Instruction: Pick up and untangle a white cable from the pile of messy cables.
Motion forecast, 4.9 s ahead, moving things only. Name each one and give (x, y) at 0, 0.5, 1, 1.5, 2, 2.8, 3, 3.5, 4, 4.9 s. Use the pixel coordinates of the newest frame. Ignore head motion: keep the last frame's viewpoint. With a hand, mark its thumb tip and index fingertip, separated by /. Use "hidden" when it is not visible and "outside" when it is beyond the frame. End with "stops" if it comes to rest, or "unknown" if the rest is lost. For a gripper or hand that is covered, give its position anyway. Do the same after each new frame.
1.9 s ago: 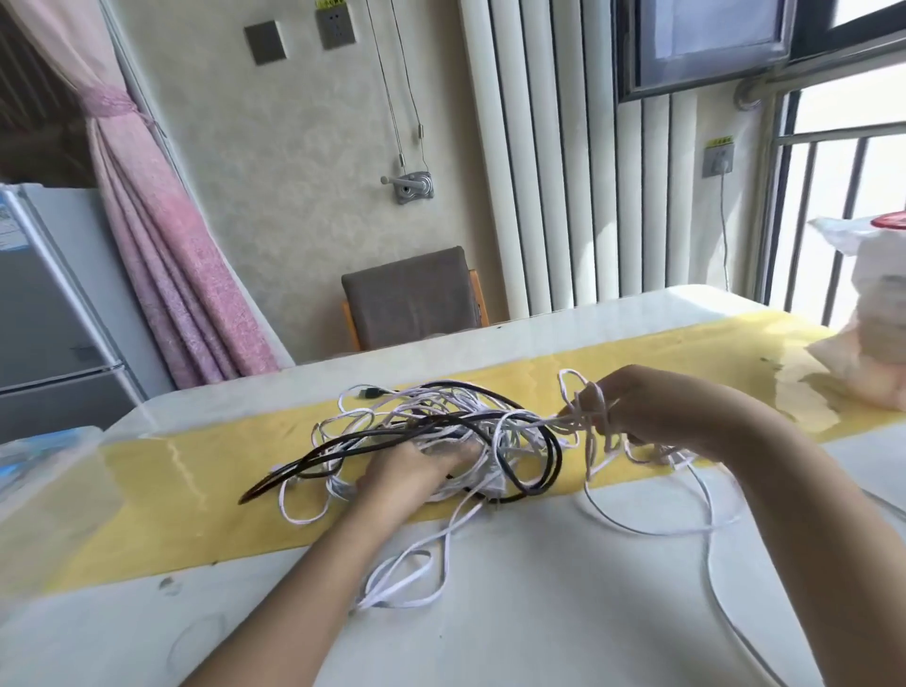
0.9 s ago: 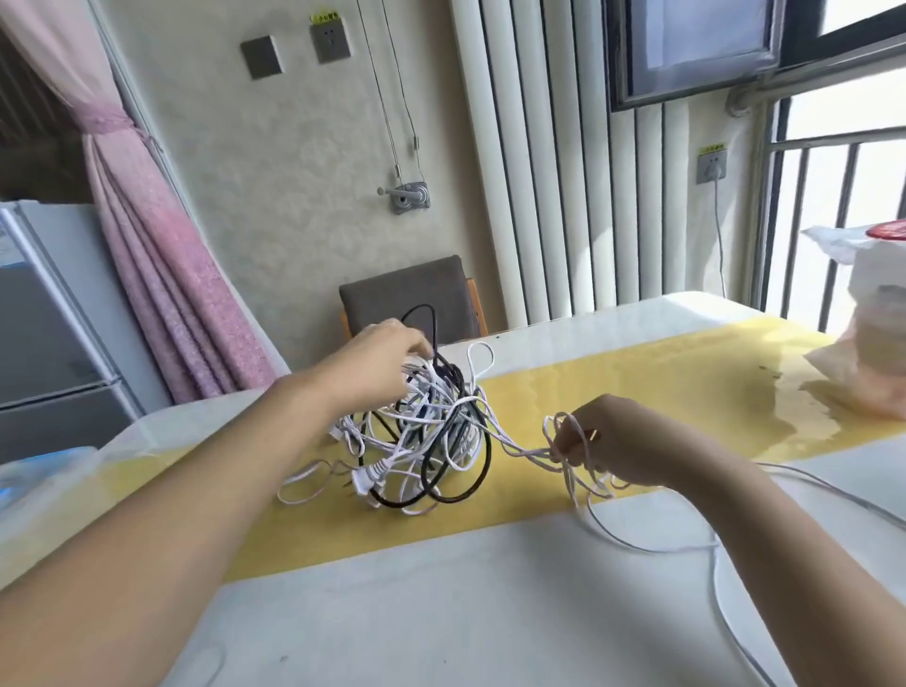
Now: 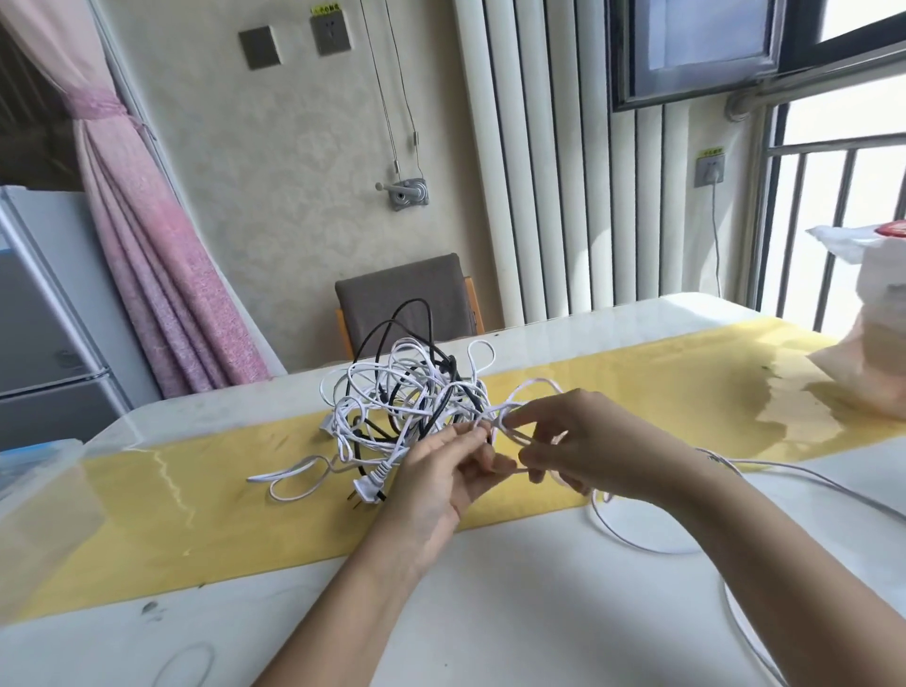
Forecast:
tangled bundle of black and white cables: (406, 404) (408, 403) (409, 401) (402, 397) (416, 404) (452, 418) (447, 425) (440, 436) (438, 433) (465, 429)
long white power cable: (602, 496) (632, 460) (610, 511) (633, 466) (658, 464) (635, 487) (635, 491) (616, 496) (622, 507) (631, 494)
left hand: (487, 425)/(489, 440) (480, 457)/(475, 471) (464, 436)/(472, 442) (460, 429)/(464, 434) (470, 415)/(490, 377) (540, 420)/(546, 408) (551, 415)/(555, 410) (525, 396)/(511, 422) (540, 412)/(531, 423) (475, 396)/(518, 375)
right hand: (521, 453)/(498, 444) (541, 387)/(573, 415) (513, 458)/(517, 469) (489, 448)/(477, 442) (532, 412)/(541, 430) (569, 416)/(594, 409) (574, 395)/(601, 391) (594, 382)/(574, 389) (548, 428)/(550, 431) (557, 363)/(561, 378)

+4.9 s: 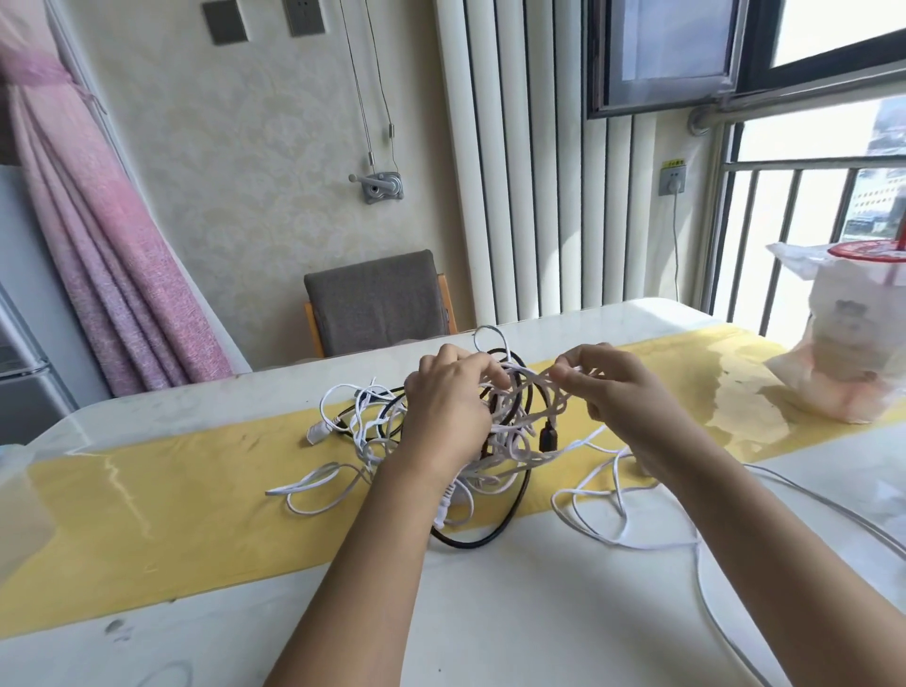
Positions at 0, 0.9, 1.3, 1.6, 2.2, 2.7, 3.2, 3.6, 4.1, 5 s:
tangled bundle of black and white cables: (453, 432) (465, 453) (456, 462) (464, 463) (450, 460) (462, 444) (476, 418) (471, 424) (481, 441) (358, 457)
long white power cable: (616, 496) (652, 505) (646, 523) (642, 522) (648, 532) (652, 527) (660, 516) (656, 516) (671, 530) (642, 525)
left hand: (463, 399)/(506, 379) (526, 364)/(526, 399) (551, 396)/(547, 431) (509, 411)/(507, 385) (476, 481)/(492, 459) (454, 414)/(448, 419) (310, 340)/(318, 334) (336, 406)/(339, 340) (417, 434)/(422, 419) (568, 432)/(548, 410)
right hand: (546, 369)/(550, 383) (560, 386)/(571, 384) (556, 400)/(539, 408) (547, 410)/(524, 421) (544, 450)/(529, 446) (535, 415)/(566, 421) (594, 354)/(620, 361) (606, 343)/(596, 313) (665, 362)/(674, 335) (542, 410)/(568, 437)

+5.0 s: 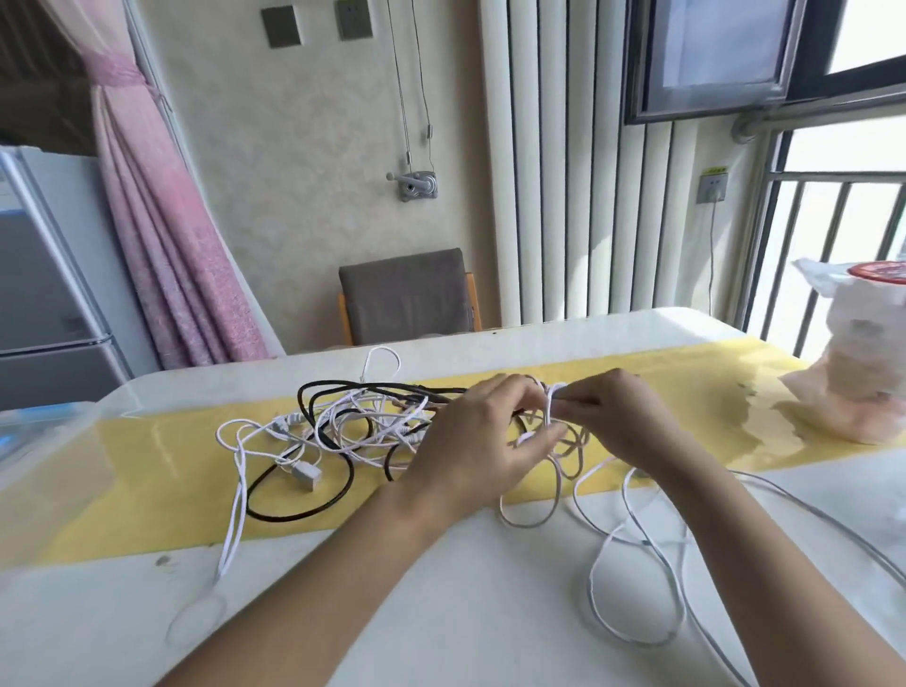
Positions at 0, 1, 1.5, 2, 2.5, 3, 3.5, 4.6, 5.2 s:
tangled bundle of black and white cables: (375, 432) (378, 436) (382, 447) (389, 433) (380, 447) (379, 458) (388, 415) (352, 443) (380, 450)
long white power cable: (630, 517) (632, 530) (641, 523) (659, 476) (656, 472) (651, 476) (656, 477) (635, 507) (644, 480)
left hand: (564, 425)/(549, 405) (426, 453)/(430, 453) (544, 448)/(536, 408) (394, 355)/(394, 343) (477, 383)/(460, 420) (506, 451)/(497, 435) (326, 373)/(322, 348) (526, 433)/(576, 381) (421, 390)/(440, 399)
right hand: (546, 406)/(568, 431) (598, 443)/(558, 439) (550, 425)/(556, 444) (706, 302)/(683, 328) (508, 414)/(497, 399) (494, 408)/(501, 414) (679, 330)/(669, 341) (548, 413)/(550, 435) (673, 400)/(651, 389)

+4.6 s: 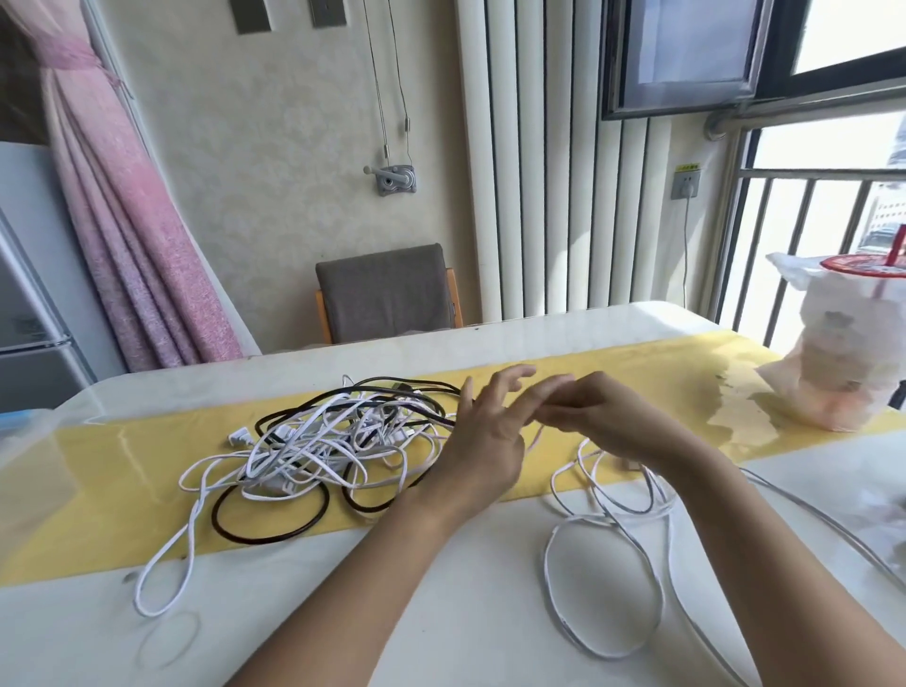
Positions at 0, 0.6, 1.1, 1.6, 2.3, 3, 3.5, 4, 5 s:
tangled bundle of black and white cables: (333, 446) (362, 452) (342, 458) (362, 448) (345, 467) (339, 473) (334, 475) (340, 477) (317, 484)
long white power cable: (623, 503) (629, 474) (640, 477) (615, 485) (604, 502) (591, 513) (599, 502) (611, 494) (618, 482)
left hand: (512, 430)/(561, 376) (404, 389)/(424, 398) (482, 456)/(489, 447) (411, 392)/(428, 394) (356, 447)/(357, 459) (372, 495)/(356, 436) (371, 493)/(399, 468) (379, 432)/(379, 431) (351, 402)/(354, 407)
right hand: (534, 410)/(537, 433) (656, 394)/(635, 383) (486, 445)/(541, 464) (538, 350)/(594, 384) (569, 443)/(558, 439) (516, 459)/(484, 469) (467, 454)/(451, 477) (457, 450)/(460, 458) (454, 456)/(460, 475)

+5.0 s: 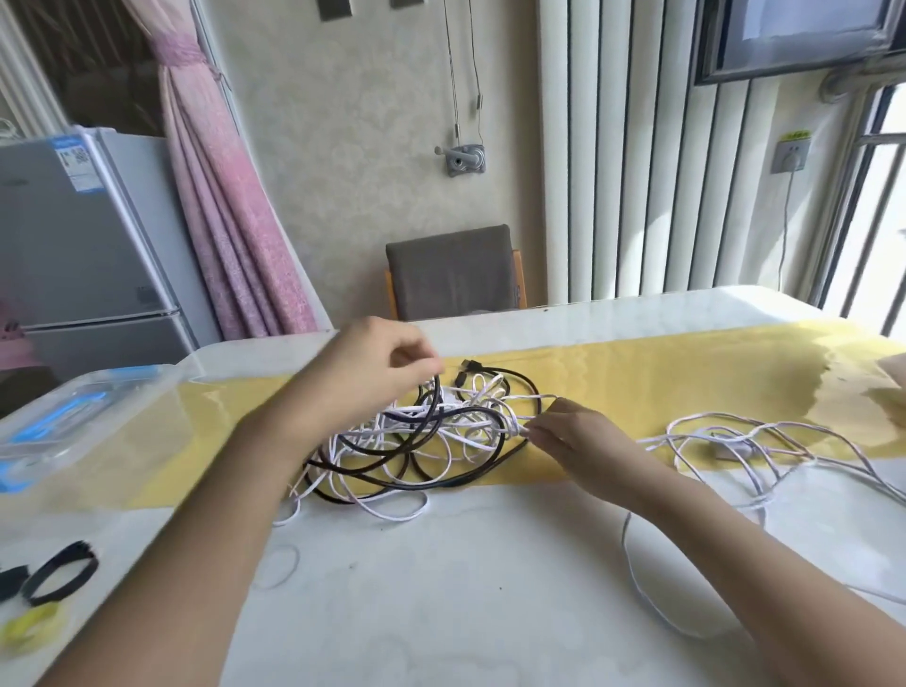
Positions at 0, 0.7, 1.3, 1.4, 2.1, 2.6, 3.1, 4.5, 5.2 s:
tangled bundle of black and white cables: (411, 439) (396, 395) (415, 431) (400, 435) (401, 447) (425, 414) (397, 449) (386, 448) (374, 439)
long white power cable: (708, 467) (697, 473) (714, 466) (711, 469) (725, 472) (701, 474) (745, 473) (708, 463) (700, 481)
left hand: (438, 367)/(441, 372) (325, 273)/(328, 245) (355, 460)/(430, 425) (373, 515)/(457, 475) (491, 486)/(502, 446) (409, 310)/(410, 309) (476, 439)/(497, 434) (513, 462)/(509, 488) (320, 414)/(304, 435)
right hand: (530, 429)/(535, 448) (649, 327)/(631, 339) (562, 445)/(527, 414) (546, 434)/(525, 420) (537, 441)/(533, 441) (648, 323)/(639, 325) (566, 481)/(541, 476) (573, 421)/(548, 413) (623, 359)/(628, 374)

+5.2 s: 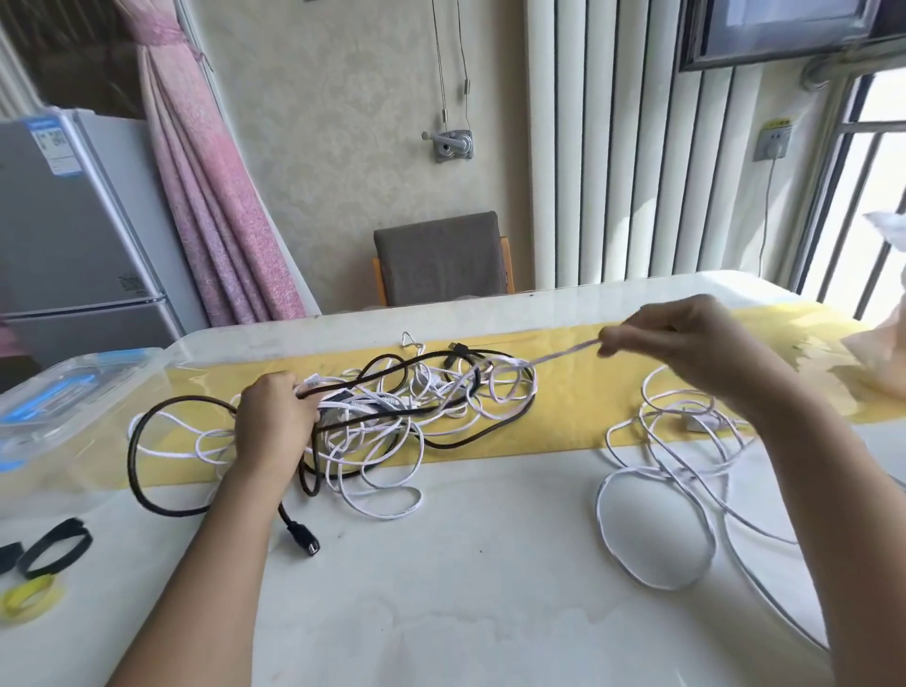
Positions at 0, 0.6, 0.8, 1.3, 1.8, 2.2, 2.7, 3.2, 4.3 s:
tangled bundle of black and white cables: (361, 418) (343, 430) (352, 427) (336, 429) (334, 430) (333, 435) (344, 430) stops
long white power cable: (665, 446) (682, 442) (682, 437) (690, 439) (684, 434) (662, 459) (670, 459) (670, 452) (681, 438)
left hand: (308, 394)/(292, 414) (539, 385)/(536, 372) (541, 393)/(527, 417) (505, 355)/(494, 382) (459, 336)/(465, 353) (465, 322)/(466, 352) (527, 393)/(524, 391) (528, 420)/(548, 356) (464, 363)/(486, 399)
right hand: (596, 334)/(602, 349) (644, 268)/(631, 293) (660, 260)/(648, 287) (506, 380)/(523, 397) (554, 386)/(559, 378) (548, 351)/(528, 386) (533, 360)/(535, 368) (531, 375)/(548, 387) (507, 411)/(499, 406)

